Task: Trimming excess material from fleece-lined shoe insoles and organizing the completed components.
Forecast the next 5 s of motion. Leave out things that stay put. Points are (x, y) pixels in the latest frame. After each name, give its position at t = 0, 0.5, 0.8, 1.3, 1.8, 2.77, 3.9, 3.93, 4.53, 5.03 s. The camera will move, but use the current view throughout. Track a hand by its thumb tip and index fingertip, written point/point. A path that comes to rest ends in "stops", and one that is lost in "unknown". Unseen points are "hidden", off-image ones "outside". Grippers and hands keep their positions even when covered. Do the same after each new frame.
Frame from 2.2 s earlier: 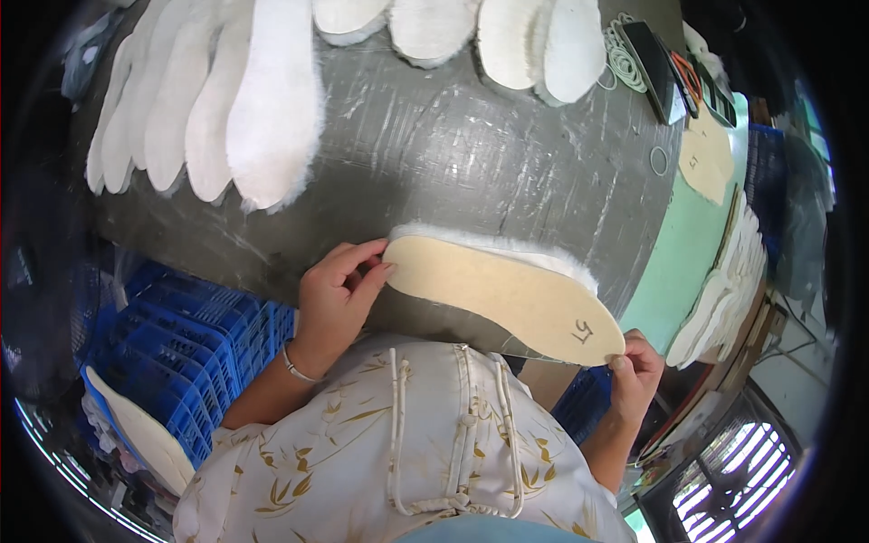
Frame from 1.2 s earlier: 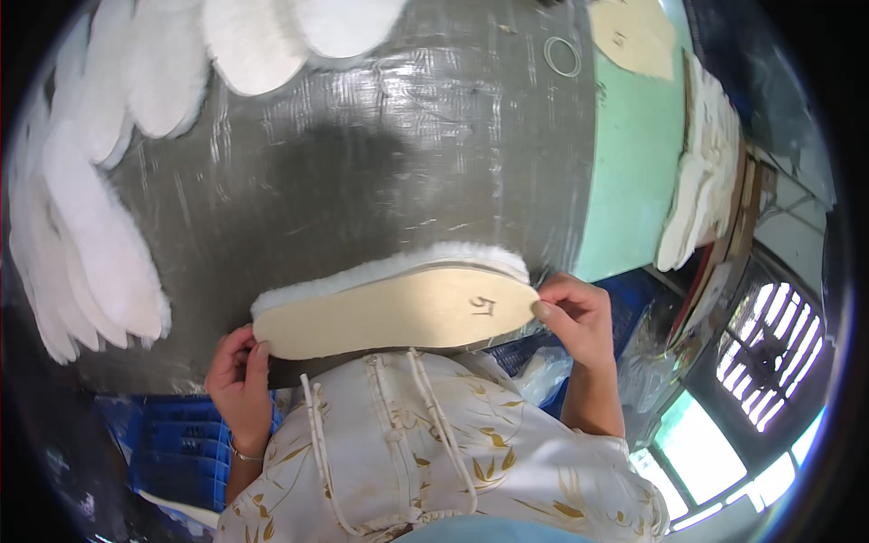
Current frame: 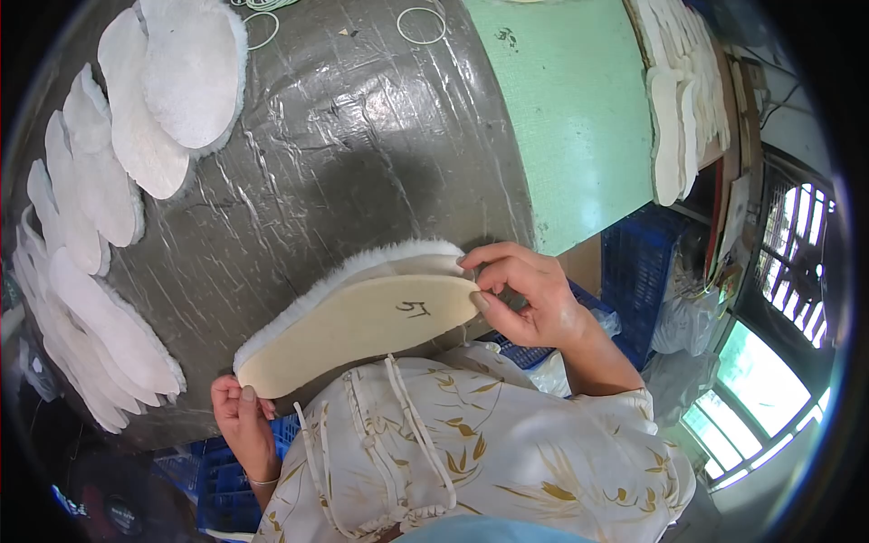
beige foam insole marked 5T: (356, 326) (353, 324) (349, 324) (347, 322) (346, 318) (328, 352) (321, 343) (322, 335) (296, 329) (260, 322)
white fleece insole: (346, 273) (342, 275) (338, 277) (336, 275) (332, 271) (337, 243) (323, 301) (325, 295) (312, 290) (288, 283)
left hand: (246, 386)/(238, 381) (241, 392)/(230, 380) (239, 395)/(223, 370) (237, 394)/(220, 373) (237, 388)/(221, 372) (413, 338)/(407, 320) (317, 362)/(274, 356) (309, 358)/(271, 349) (297, 346)/(268, 326) (262, 342)/(214, 325)
right hand: (478, 296)/(485, 288) (473, 287)/(474, 282) (467, 283)/(468, 279) (464, 278)/(468, 273) (459, 272)/(465, 266) (457, 278)/(440, 257) (468, 296)/(453, 289) (470, 290)/(455, 283) (434, 298)/(425, 295) (317, 318)/(316, 308)

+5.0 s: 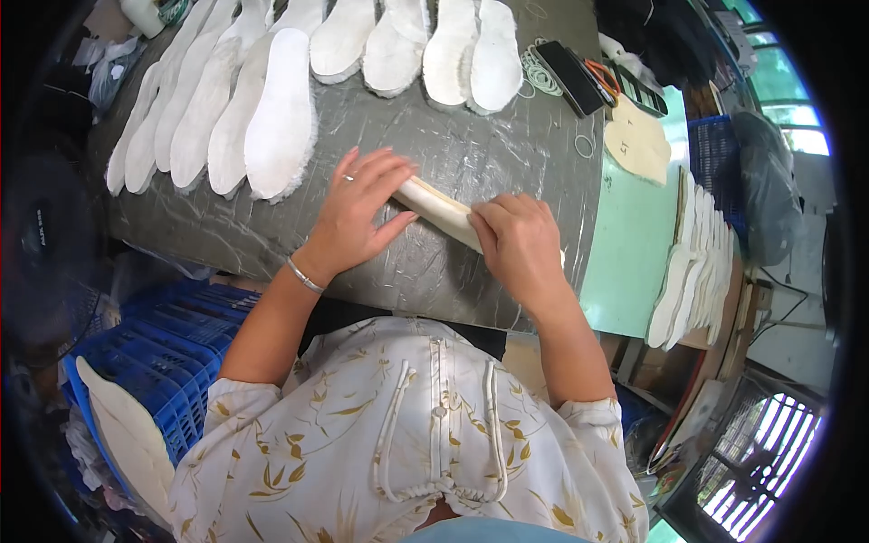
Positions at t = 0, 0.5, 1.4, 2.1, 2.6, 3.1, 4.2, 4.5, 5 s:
beige foam insole marked 5T: (437, 197) (402, 177) (416, 221) (376, 247) (362, 250) (396, 257) (423, 218) (488, 230) (618, 184)
white fleece insole: (433, 210) (396, 189) (414, 254) (376, 271) (365, 276) (392, 284) (421, 237) (484, 240) (532, 226)
left hand: (407, 216)/(413, 170) (374, 206)/(374, 161) (350, 225)/(391, 210) (333, 279)/(334, 245) (335, 277)/(333, 245) (325, 266)/(328, 232) (374, 223)/(389, 208) (437, 223)/(455, 213) (490, 183)/(495, 164)
right hand: (477, 220)/(480, 215) (437, 204)/(439, 195) (507, 274)/(489, 223) (475, 272)/(470, 254) (428, 274)/(426, 257) (482, 277)/(476, 260) (522, 328)/(508, 206) (526, 268)/(526, 233) (543, 291)/(570, 223)

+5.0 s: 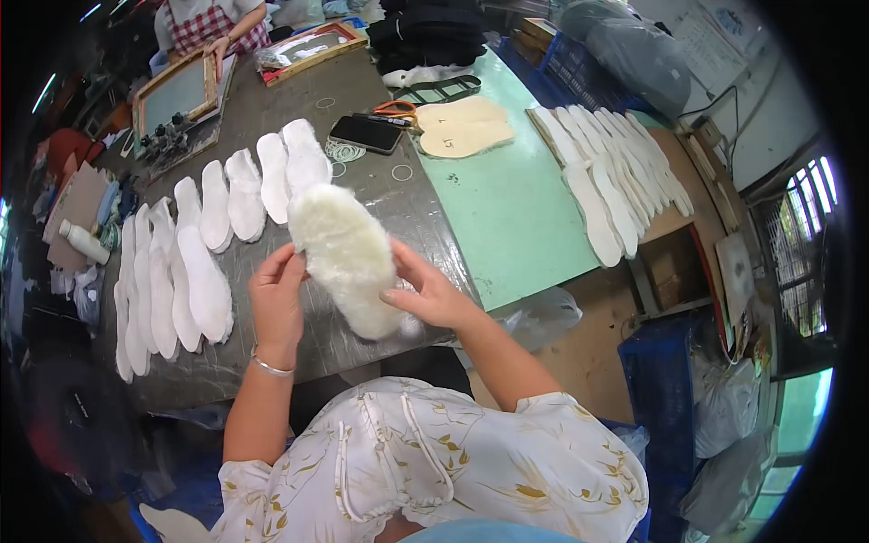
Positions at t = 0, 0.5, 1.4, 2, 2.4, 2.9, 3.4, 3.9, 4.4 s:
beige foam insole marked 5T: (403, 181) (471, 127) hidden hidden hidden hidden hidden hidden hidden
white fleece insole: (349, 261) (469, 136) hidden hidden hidden hidden hidden hidden hidden
white fleece insole: (307, 155) (307, 155) (305, 158) (291, 156) (294, 99) (305, 86) (344, 291) (228, 296) (332, 311)
left hand: (300, 255)/(303, 242) (317, 289)/(315, 274) (282, 344)/(273, 327) (295, 228)/(291, 217) (300, 226)/(292, 219) (287, 220)/(274, 205) (256, 299)/(254, 291) (235, 332)/(236, 324) (265, 327)/(260, 318)
right hand: (389, 296)/(383, 237) (500, 162)/(498, 133) (317, 204)/(322, 200) (303, 185)/(309, 182) (293, 65)/(303, 65) (321, 92)/(326, 85) (308, 329)/(308, 318) (239, 285)/(228, 279) (443, 300)/(417, 293)

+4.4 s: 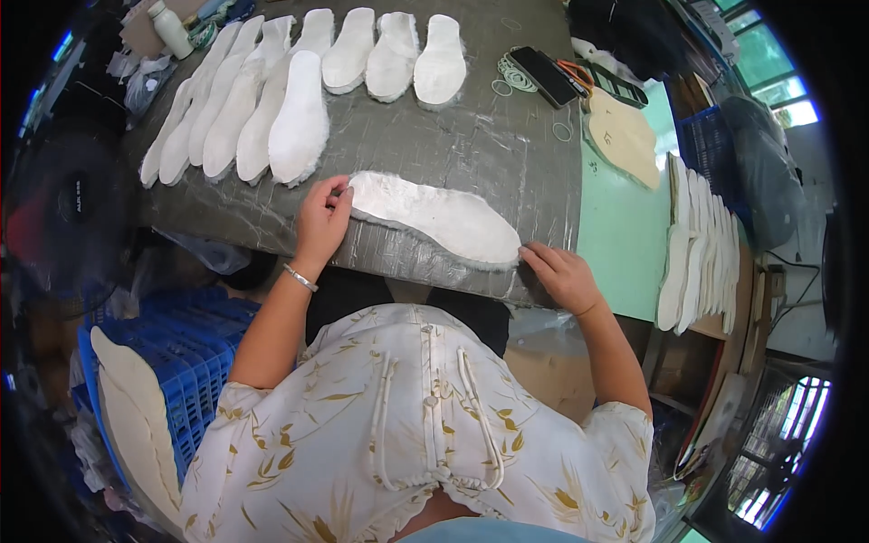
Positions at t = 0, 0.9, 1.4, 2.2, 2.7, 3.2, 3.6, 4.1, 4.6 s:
white fleece insole: (434, 217) (488, 225) (460, 223) stops
beige foam insole marked 5T: hidden hidden hidden hidden (130, 418) (85, 405) hidden (490, 236) (509, 188)
left hand: (349, 194)/(348, 181) (359, 197)/(358, 186) (343, 192)/(339, 180) (158, 385)/(128, 390) (144, 428)/(140, 427) (63, 431)/(65, 430) unknown
right hand: (542, 270)/(526, 250) (544, 277)/(561, 245) (575, 247)/(581, 237) (564, 157)/(559, 144) (352, 186)/(339, 174) (384, 195)/(371, 184) (225, 189)/(179, 140) (512, 138)/(513, 43) (632, 219)/(632, 191)

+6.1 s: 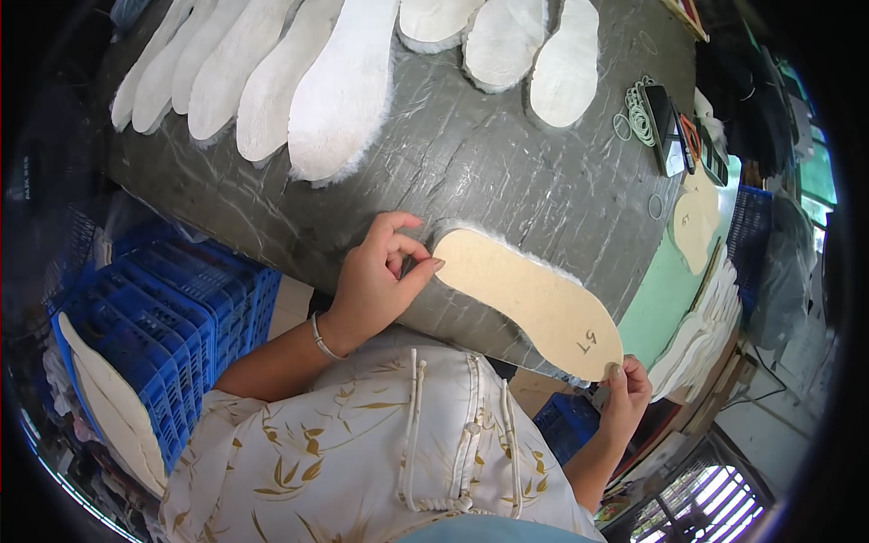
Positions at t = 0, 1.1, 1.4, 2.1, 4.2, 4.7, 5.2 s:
white fleece insole: (527, 258) (527, 258) (527, 258) (527, 258) (500, 263) (509, 254) (534, 253)
beige foam insole marked 5T: (530, 297) (526, 299) (528, 299) (511, 303) (497, 297) (525, 300) (540, 311)
left hand: (430, 266)/(416, 225) (431, 264)/(427, 230) (427, 265)/(427, 235) (408, 268)/(405, 255) (362, 237)/(356, 233) (379, 236)/(367, 192) (560, 358)/(573, 340)
right hand: (616, 366)/(612, 367) (610, 370)/(605, 369) (615, 367)/(611, 366) (598, 362)/(596, 362) (568, 334)/(569, 334) (570, 330)/(563, 334) (586, 339)/(571, 341)

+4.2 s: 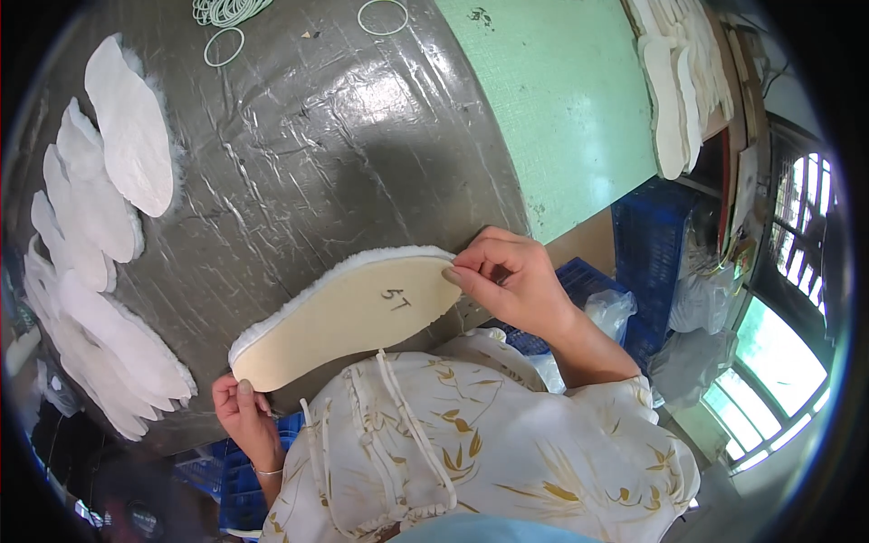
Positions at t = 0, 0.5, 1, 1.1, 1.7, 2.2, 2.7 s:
white fleece insole: (337, 269) (339, 277) (349, 316) (341, 335) (324, 453) (325, 497) (309, 504)
beige foam insole marked 5T: (346, 320) (352, 319) (336, 361) (331, 377) (299, 462) (188, 456) outside
left hand: (241, 382)/(239, 380) (232, 393)/(198, 391) (450, 331)/(426, 324) (437, 343)/(416, 339) (301, 462)/(290, 442) (114, 478)/(108, 455) outside/(252, 526)
right hand: (454, 277)/(459, 270) (452, 270)/(456, 271) (455, 292)/(455, 291) (453, 315)/(448, 304) (346, 446)/(327, 475) (383, 542)/outside outside

